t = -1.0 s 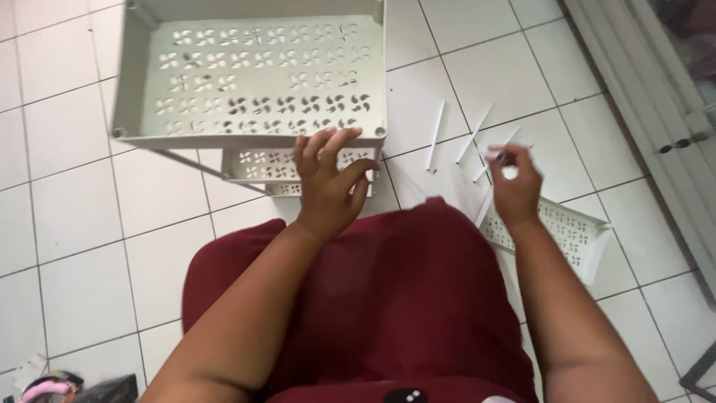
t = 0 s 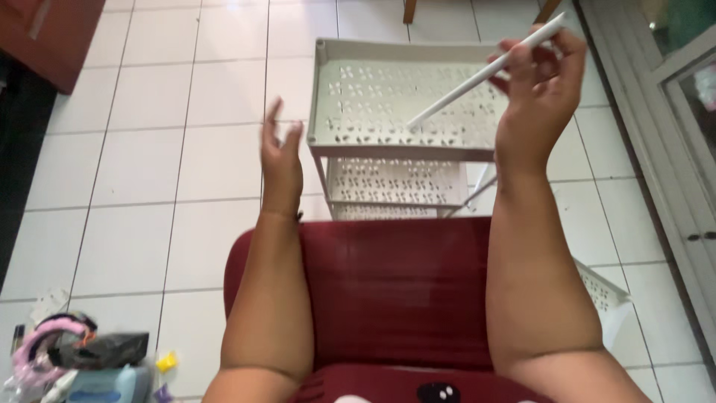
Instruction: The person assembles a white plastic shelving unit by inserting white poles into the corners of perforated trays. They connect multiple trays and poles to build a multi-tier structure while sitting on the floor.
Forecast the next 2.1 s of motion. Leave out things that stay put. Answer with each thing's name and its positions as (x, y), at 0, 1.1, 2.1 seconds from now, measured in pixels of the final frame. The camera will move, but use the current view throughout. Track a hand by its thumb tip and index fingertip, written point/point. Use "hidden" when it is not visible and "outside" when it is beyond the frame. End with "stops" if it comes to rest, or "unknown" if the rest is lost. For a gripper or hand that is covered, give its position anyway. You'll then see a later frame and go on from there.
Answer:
white plastic pole: (487, 72) (415, 82) (369, 82)
left hand: (301, 124)/(283, 97) (398, 161)/(339, 86) (388, 151)/(356, 89)
right hand: (524, 43)/(541, 28) (386, 102)/(383, 98) (340, 142)/(346, 119)

